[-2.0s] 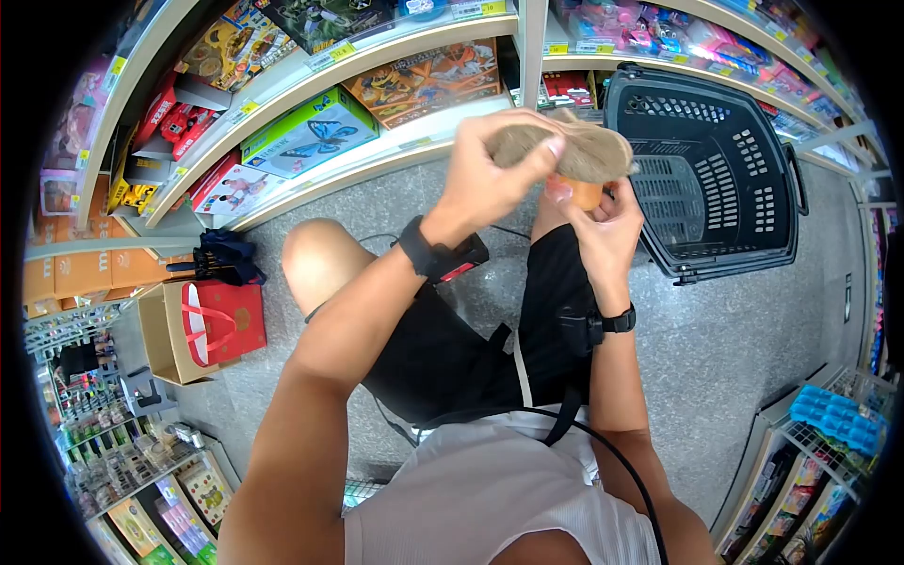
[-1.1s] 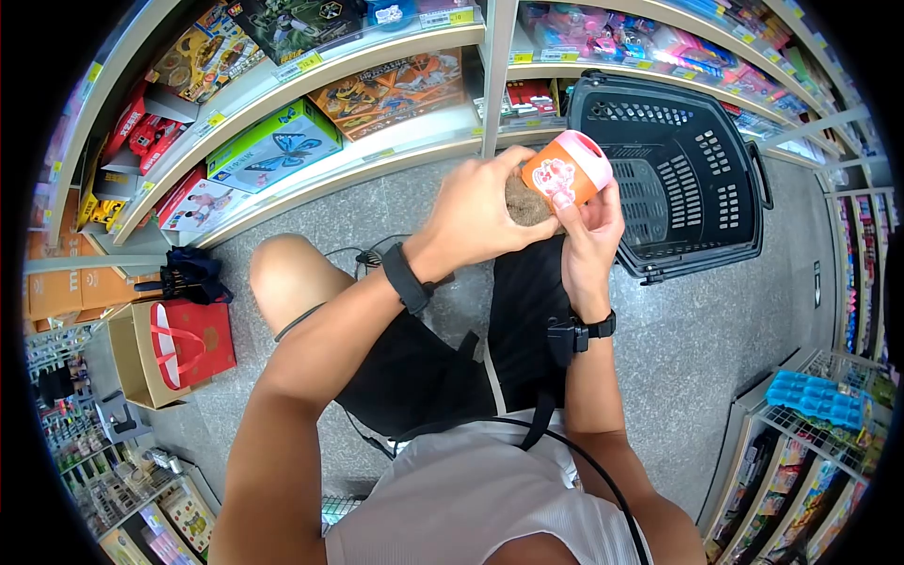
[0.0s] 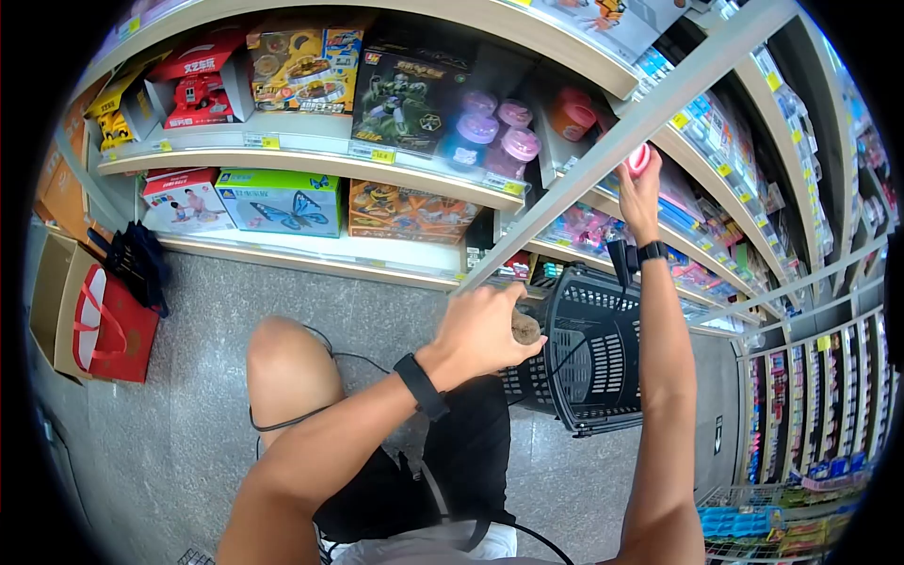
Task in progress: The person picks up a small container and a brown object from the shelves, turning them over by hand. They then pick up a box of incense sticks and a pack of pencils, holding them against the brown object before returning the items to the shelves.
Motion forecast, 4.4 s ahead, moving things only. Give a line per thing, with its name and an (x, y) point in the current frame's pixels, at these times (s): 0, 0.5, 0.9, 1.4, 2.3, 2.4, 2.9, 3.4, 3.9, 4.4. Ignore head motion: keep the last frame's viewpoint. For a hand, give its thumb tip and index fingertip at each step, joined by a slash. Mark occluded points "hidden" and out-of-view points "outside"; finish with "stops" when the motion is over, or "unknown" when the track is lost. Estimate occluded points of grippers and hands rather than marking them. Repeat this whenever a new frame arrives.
brown cleaning cloth: (525, 328) (502, 327) (509, 337) (511, 344) (517, 295) (523, 289) (528, 297) (532, 288) (527, 298) (518, 285)
orange tub with pink lid: (636, 158) (583, 141) (584, 144) (584, 144) (584, 144) hidden hidden hidden hidden hidden
clear plastic box with pink and blue contents: hidden hidden (578, 224) (582, 221) (581, 295) (578, 315) (546, 330) (539, 336) (534, 330) (524, 326)
left hand: (539, 337)/(517, 296) (514, 336)/(492, 298) (523, 345)/(504, 309) (524, 354)/(506, 317) (537, 292)/(514, 284) (538, 271)/(523, 272) (545, 293)/(546, 303) (538, 299)/(534, 285) (536, 309)/(531, 300) (521, 284)/(518, 285)
right hand: (618, 155)/(650, 146) (583, 148)/(586, 144) (608, 224)/(614, 222) (573, 209)/(612, 211) (571, 315)/(607, 272) (563, 342)/(612, 293) (524, 355)/(568, 317) (549, 352)/(555, 313) (519, 337)/(572, 325) (534, 338)/(556, 312)

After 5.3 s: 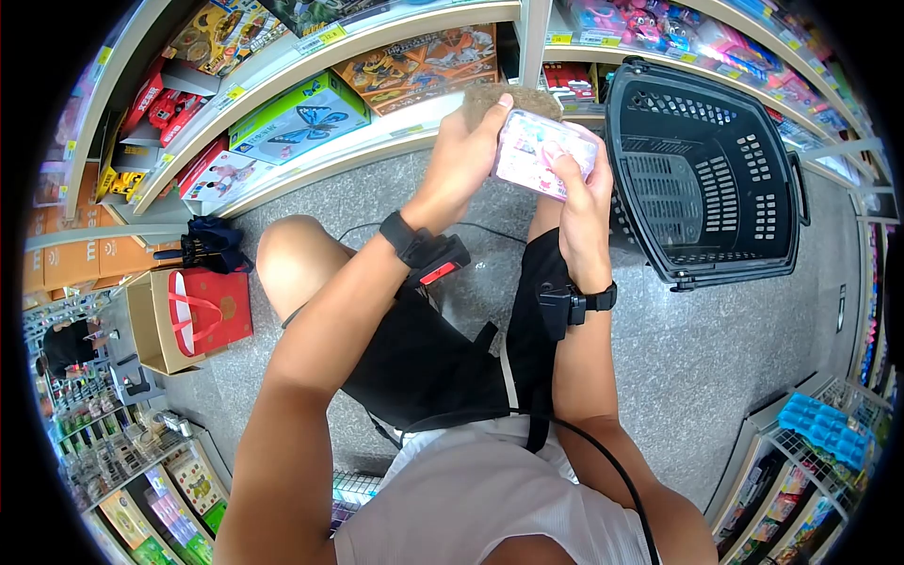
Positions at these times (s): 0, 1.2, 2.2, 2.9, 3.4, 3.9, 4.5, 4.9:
brown cleaning cloth: (508, 102) (504, 103) (528, 123) (539, 118) (529, 88) (522, 86) (534, 145) (522, 122)
clear plastic box with pink and blue contents: (545, 155) (558, 138) (598, 134) (610, 146) (555, 142) (552, 139) (621, 135) (595, 106)
left hand: (505, 98)/(517, 111) (506, 86)/(524, 99) (520, 94)/(545, 99) (540, 114)/(551, 119) (517, 87)/(535, 91) (488, 73)/(535, 83) (518, 108)/(550, 119) (510, 89)/(532, 100)
right hand: (548, 144)/(565, 123) (547, 137)/(602, 119) (571, 142)/(645, 131) (571, 137)/(639, 131) (518, 168)/(595, 108) (524, 158)/(606, 115) (604, 131)/(651, 132) (585, 125)/(641, 93)

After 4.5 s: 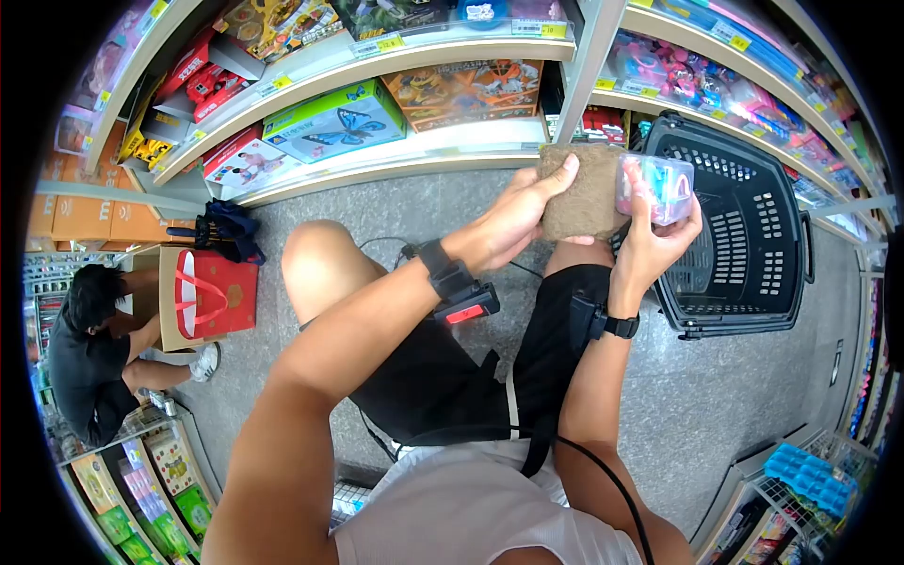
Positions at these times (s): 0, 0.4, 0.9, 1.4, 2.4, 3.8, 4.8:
brown cleaning cloth: (581, 191) (571, 167) (596, 175) (576, 184) (608, 253) (569, 269) (605, 183)
clear plastic box with pink and blue contents: (655, 189) (637, 161) (669, 64) (660, 60) (643, 66) (643, 66) hidden
black shopping basket: (722, 226) (722, 226) (722, 226) (722, 226) (728, 233) (751, 247) (751, 247)
long red pencil box: hidden hidden hidden hidden hidden (604, 124) (641, 182)
left hand: (574, 155)/(595, 167) (567, 135)/(580, 145) (595, 153)/(606, 166) (575, 174)/(582, 172) (612, 267)/(614, 249) (575, 277)/(571, 252) (621, 186)/(611, 184)
right hand: (641, 184)/(682, 189) (627, 177)/(679, 153) (654, 50)/(693, 58) (642, 42)/(682, 49) (659, 221)/(661, 192) (591, 132)/(622, 122) (639, 217)/(640, 211)

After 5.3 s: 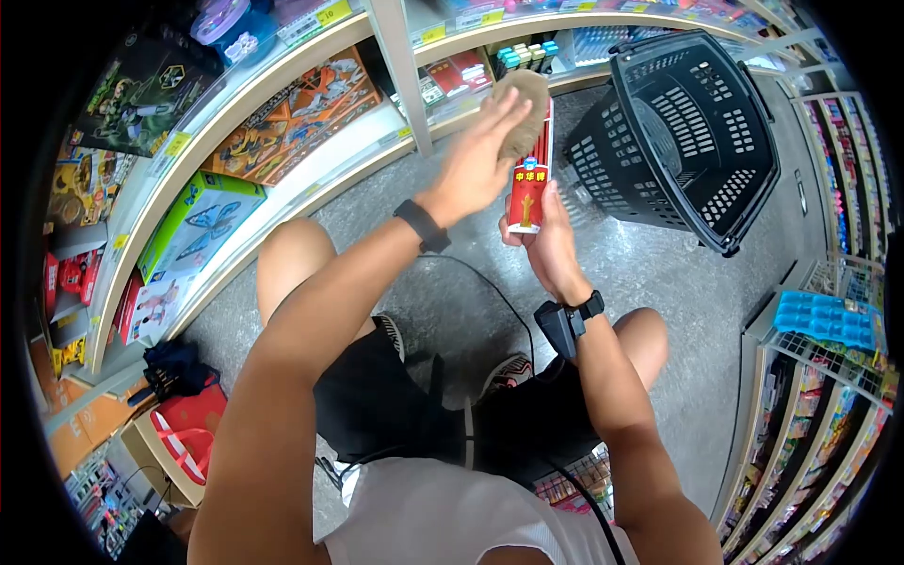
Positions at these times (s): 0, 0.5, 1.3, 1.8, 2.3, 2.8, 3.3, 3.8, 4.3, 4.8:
brown cleaning cloth: (520, 110) (496, 119) (511, 146) (507, 161) (503, 131) (511, 146) (522, 181) (534, 192) (512, 215) (482, 156)
long red pencil box: (530, 172) (510, 180) (541, 174) (535, 187) (523, 186) (526, 187) (562, 164) (572, 165) (568, 159) (531, 185)
left hand: (505, 148)/(531, 100) (492, 158)/(512, 112) (525, 156)/(520, 142) (516, 166)/(508, 162) (515, 150)/(504, 123) (521, 166)/(510, 142) (530, 183)/(526, 182) (541, 213)/(536, 201) (498, 170)/(508, 186) (477, 127)/(483, 135)
right hand: (553, 177)/(519, 180) (541, 178)/(501, 190) (533, 180)/(524, 184) (524, 195)/(518, 191) (540, 190)/(513, 193) (542, 188)/(516, 192) (559, 163)/(554, 153) (571, 165)/(563, 161) (542, 164)/(555, 153) (523, 196)/(523, 177)

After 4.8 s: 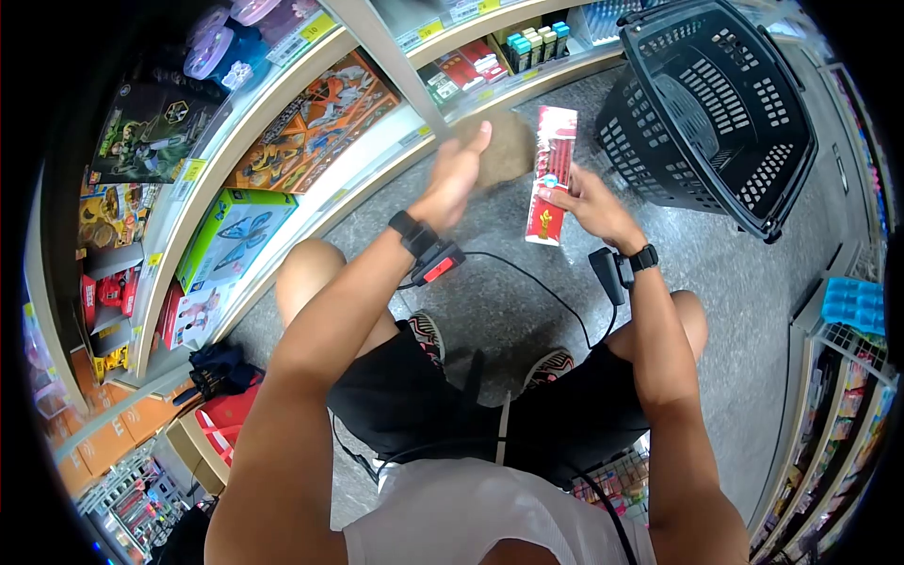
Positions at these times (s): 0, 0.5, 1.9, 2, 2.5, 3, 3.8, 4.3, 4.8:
brown cleaning cloth: (497, 148) (540, 149) (515, 271) (519, 275) (538, 286) (505, 245) (501, 247) stops
long red pencil box: (551, 175) (535, 173) (526, 130) (510, 116) (456, 64) (447, 74) hidden hidden hidden
left hand: (486, 119)/(497, 126) (491, 112)/(514, 120) (514, 279)/(515, 268) (509, 285)/(511, 275) (519, 294)/(516, 282) (531, 283)/(539, 275) (528, 282)/(533, 274) (528, 284)/(533, 276) (530, 289)/(534, 282)
right hand: (543, 187)/(543, 167) (540, 183)/(533, 192) (540, 159)/(551, 131) (527, 146)/(536, 115) (460, 79)/(464, 61) (432, 89)/(443, 71) (434, 93)/(443, 71) (438, 101)/(450, 77) (442, 98)/(461, 79)

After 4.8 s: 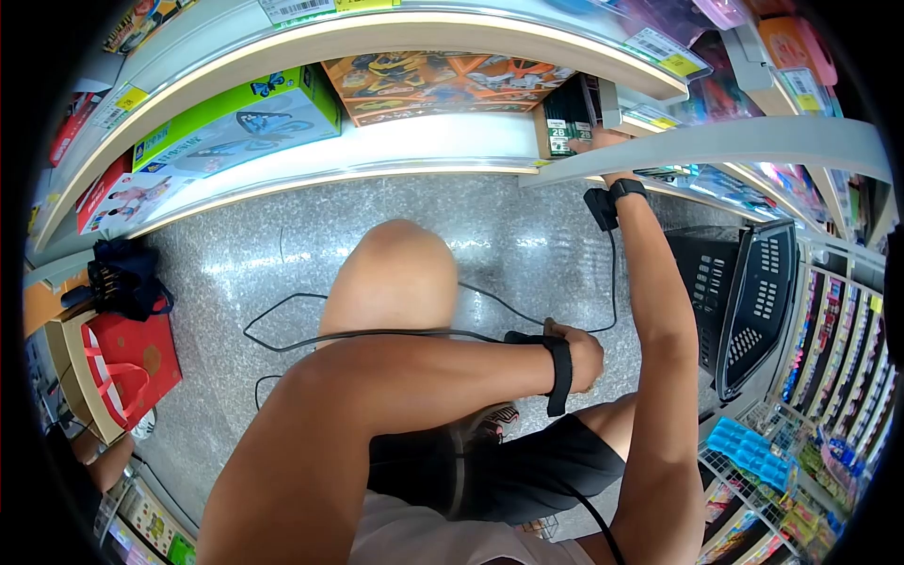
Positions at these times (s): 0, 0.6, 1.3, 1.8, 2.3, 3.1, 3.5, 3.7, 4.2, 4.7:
brown cleaning cloth: (552, 328) (585, 383) (660, 272) (667, 287) (678, 282) (665, 276) (667, 285) (679, 251) (657, 238) (647, 273)
pack of green pencils: (581, 133) (634, 171) (654, 279) (657, 310) (668, 308) (668, 297) (669, 296) (659, 294) (650, 278) (655, 265)
left hand: (571, 375)/(571, 367) (571, 375)/(572, 371) (685, 250)/(671, 244) (678, 303)/(672, 277) (694, 282)/(684, 266) (680, 274)/(669, 257) (683, 284)/(673, 266) (690, 256)/(681, 240) (667, 250)/(659, 232) (653, 277)/(650, 255)
right hand: (570, 144)/(594, 140) (616, 159)/(631, 154) (637, 326)/(658, 307) (662, 319)/(640, 323) (675, 314)/(650, 322) (677, 301)/(651, 312) (677, 301)/(651, 314) (669, 300)/(643, 315) (665, 294)/(632, 284) (652, 293)/(647, 294)

